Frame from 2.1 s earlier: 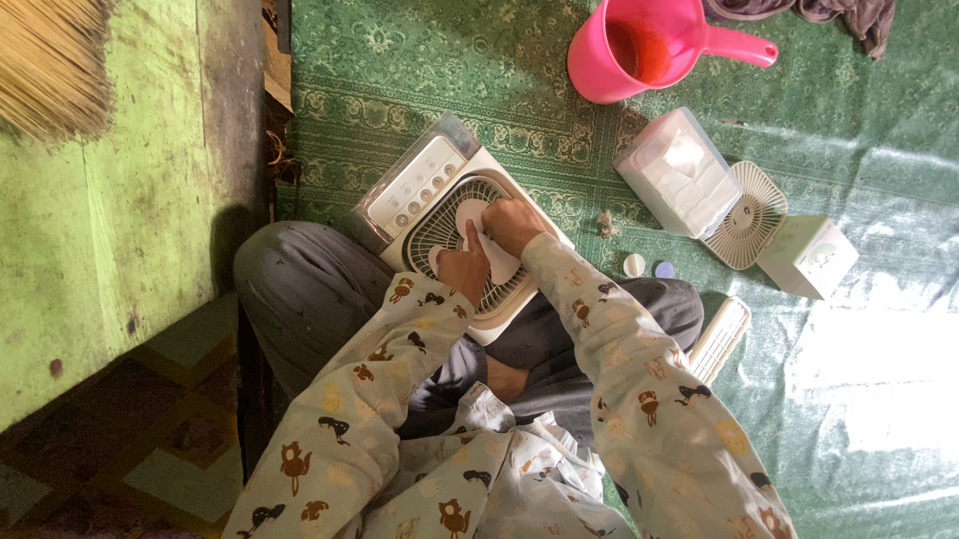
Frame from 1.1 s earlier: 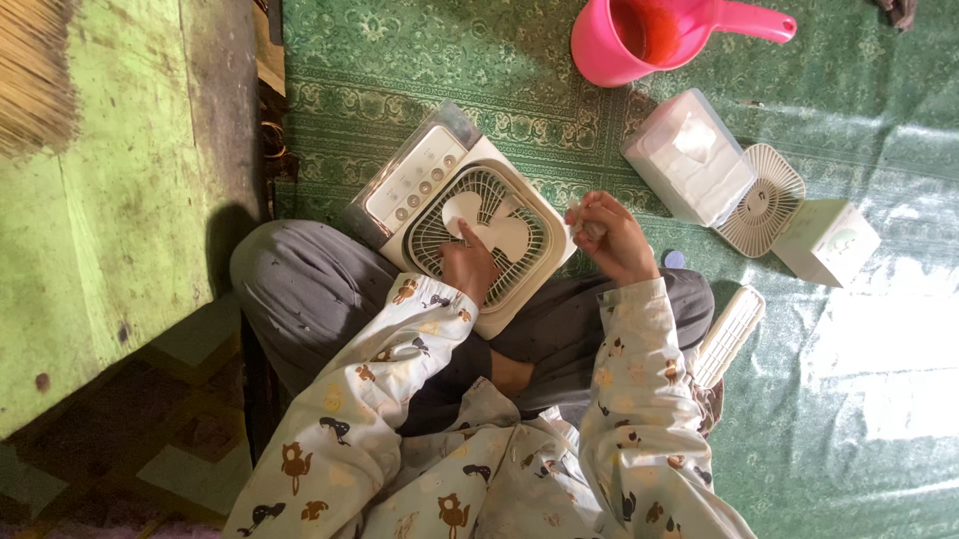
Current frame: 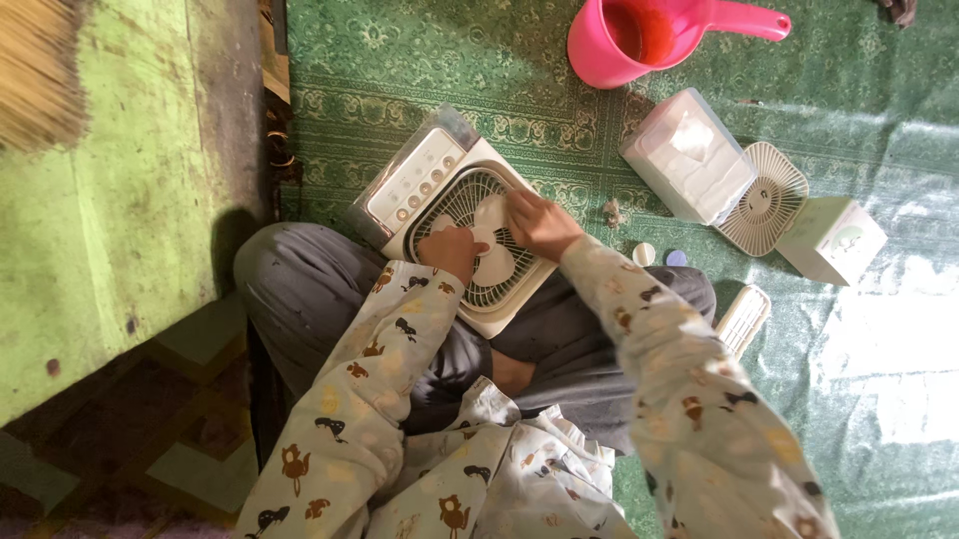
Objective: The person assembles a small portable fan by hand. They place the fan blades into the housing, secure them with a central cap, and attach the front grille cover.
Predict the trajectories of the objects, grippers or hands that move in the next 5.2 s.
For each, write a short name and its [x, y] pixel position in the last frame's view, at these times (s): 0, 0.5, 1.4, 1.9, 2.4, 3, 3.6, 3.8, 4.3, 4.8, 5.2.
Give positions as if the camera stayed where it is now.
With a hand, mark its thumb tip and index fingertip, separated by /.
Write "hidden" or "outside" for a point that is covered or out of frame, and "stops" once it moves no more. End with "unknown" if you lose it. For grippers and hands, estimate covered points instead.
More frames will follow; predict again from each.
left hand: [487, 247]/[463, 251] [488, 247]/[462, 249] [488, 240]/[462, 245] [485, 241]/[462, 245] [485, 243]/[462, 244] [484, 246]/[464, 247] [485, 246]/[465, 246] [487, 242]/[465, 242] [488, 247]/[466, 242] [425, 231]/[405, 219] [401, 235]/[379, 212]
right hand: [520, 208]/[509, 200] [522, 206]/[511, 192] [543, 221]/[535, 217] [549, 247]/[546, 244] [546, 250]/[547, 252] [531, 276]/[528, 277] [529, 241]/[527, 241] [541, 223]/[539, 210] [482, 305]/[478, 297] [450, 286]/[455, 279] [464, 306]/[460, 306]

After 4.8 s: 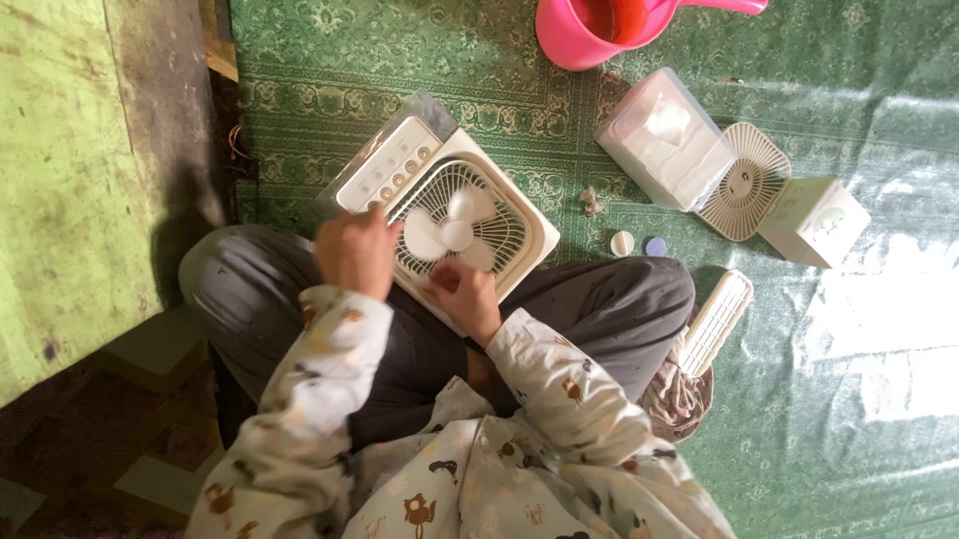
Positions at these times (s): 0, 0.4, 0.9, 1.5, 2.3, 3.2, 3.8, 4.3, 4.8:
small white cotton wipe: hidden hidden hidden hidden [414, 250] [459, 174] [457, 149] [445, 143] [432, 138]
left hand: [400, 224]/[378, 212] [375, 229]/[350, 206] [376, 230]/[341, 197] [374, 230]/[342, 200] [362, 234]/[337, 184] [354, 233]/[327, 179] [349, 235]/[328, 181] [346, 233]/[331, 178] [361, 236]/[332, 174]
right hand: [428, 280]/[433, 273] [445, 300]/[440, 299] [416, 280]/[417, 279] [397, 265]/[399, 264] [392, 238]/[394, 229] [446, 156]/[442, 153] [456, 148]/[459, 147] [391, 260]/[373, 240] [445, 166]/[431, 141]

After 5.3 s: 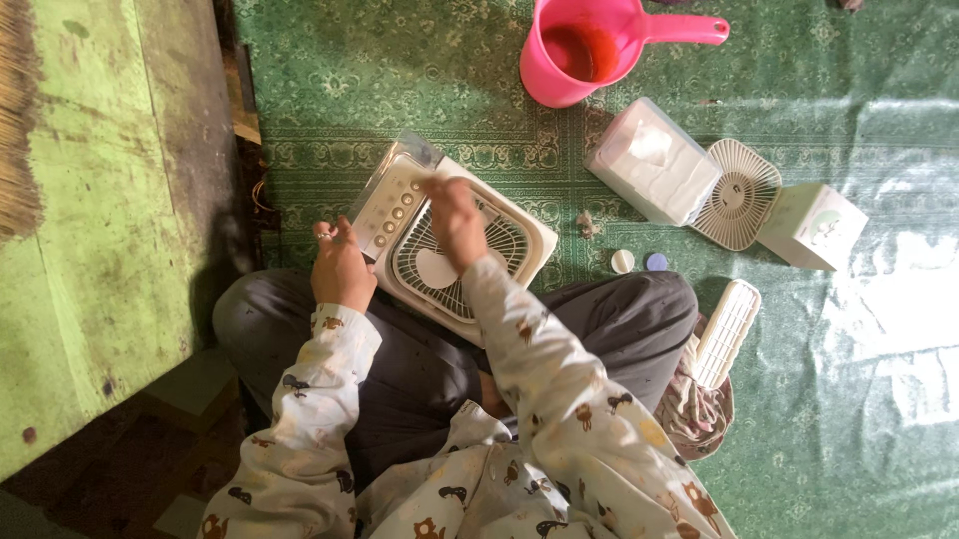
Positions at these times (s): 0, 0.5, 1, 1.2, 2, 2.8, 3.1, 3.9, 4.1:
small white cotton wipe: hidden hidden hidden hidden hidden [406, 282] [419, 315] hidden hidden
right hand: [429, 203]/[415, 188] [491, 220]/[488, 204] [491, 214]/[486, 206] [523, 257]/[521, 253] [422, 303]/[414, 300] [392, 275]/[386, 258] [436, 312]/[418, 314] [505, 330]/[496, 309] [532, 284]/[526, 268]

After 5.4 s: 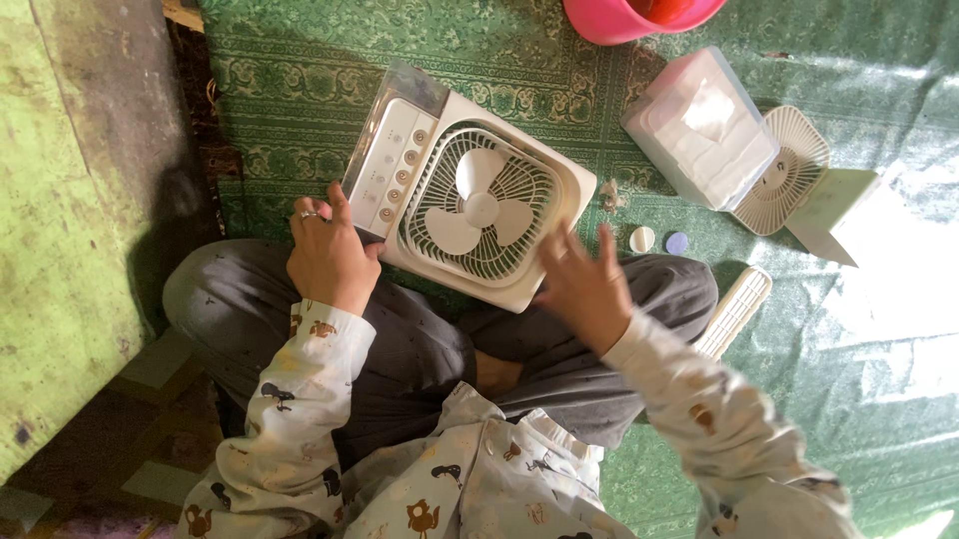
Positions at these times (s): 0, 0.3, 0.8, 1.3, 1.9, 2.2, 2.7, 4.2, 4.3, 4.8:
white portable fan with clear water tank: [466, 190] [465, 185] [466, 187] [466, 190] [467, 188] [467, 184] [466, 190] [538, 235] [536, 232] [541, 243]
small white cotton wipe: hidden hidden hidden [434, 287] [536, 290] [505, 282] [457, 270] hidden hidden hidden
left hand: [378, 250]/[332, 186] [377, 247]/[332, 182] [377, 247]/[330, 185] [374, 246]/[326, 185] [374, 245]/[328, 181] [375, 241]/[328, 177] [373, 242]/[332, 188] [442, 269]/[481, 248] [438, 269]/[478, 247] [432, 264]/[485, 242]
right hand: [540, 297]/[543, 239] [543, 280]/[539, 241] [489, 323]/[480, 291] [452, 299]/[442, 270] [548, 292]/[538, 291] [557, 284]/[545, 271] [461, 295]/[450, 272] [504, 198]/[495, 189] [499, 175]/[493, 163] [444, 232]/[425, 216]

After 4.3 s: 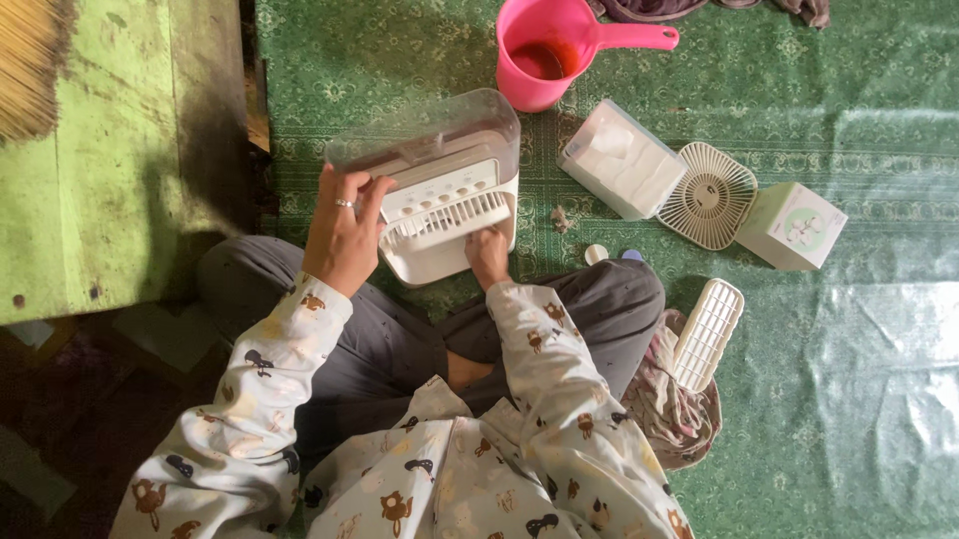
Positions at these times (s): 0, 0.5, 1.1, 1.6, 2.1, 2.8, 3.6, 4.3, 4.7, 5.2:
right hand: [468, 232]/[463, 224] [428, 275]/[411, 260] [404, 264]/[400, 253] [410, 253]/[405, 240] [465, 246]/[454, 234] [494, 246]/[489, 234] [498, 246]/[495, 233] [508, 250]/[504, 234] [495, 252]/[494, 231] [459, 275]/[457, 259]

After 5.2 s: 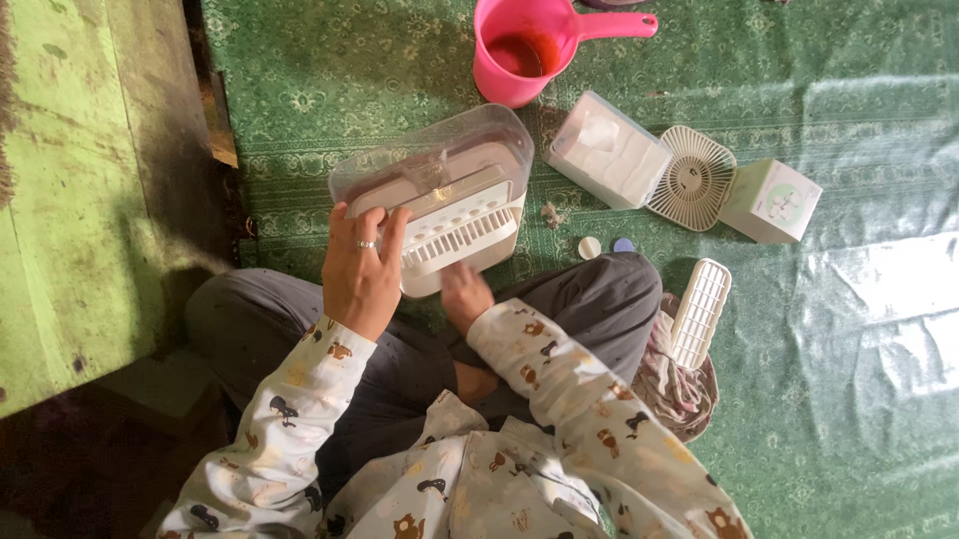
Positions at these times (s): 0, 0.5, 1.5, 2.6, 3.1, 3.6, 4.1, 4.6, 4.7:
small white cotton wipe: hidden hidden hidden [457, 275] [438, 281] [419, 287] [441, 233] [442, 230] [453, 246]
left hand: [387, 240]/[399, 206] [384, 234]/[399, 202] [379, 229]/[393, 194] [384, 224]/[397, 192] [388, 229]/[398, 185] stops
right hand: [452, 282]/[448, 266] [467, 253]/[464, 229] [423, 308]/[410, 293] [458, 297]/[450, 278] [412, 272]/[409, 264] [432, 288]/[429, 280] [440, 268]/[432, 241] [436, 266]/[427, 242] [448, 272]/[437, 255]

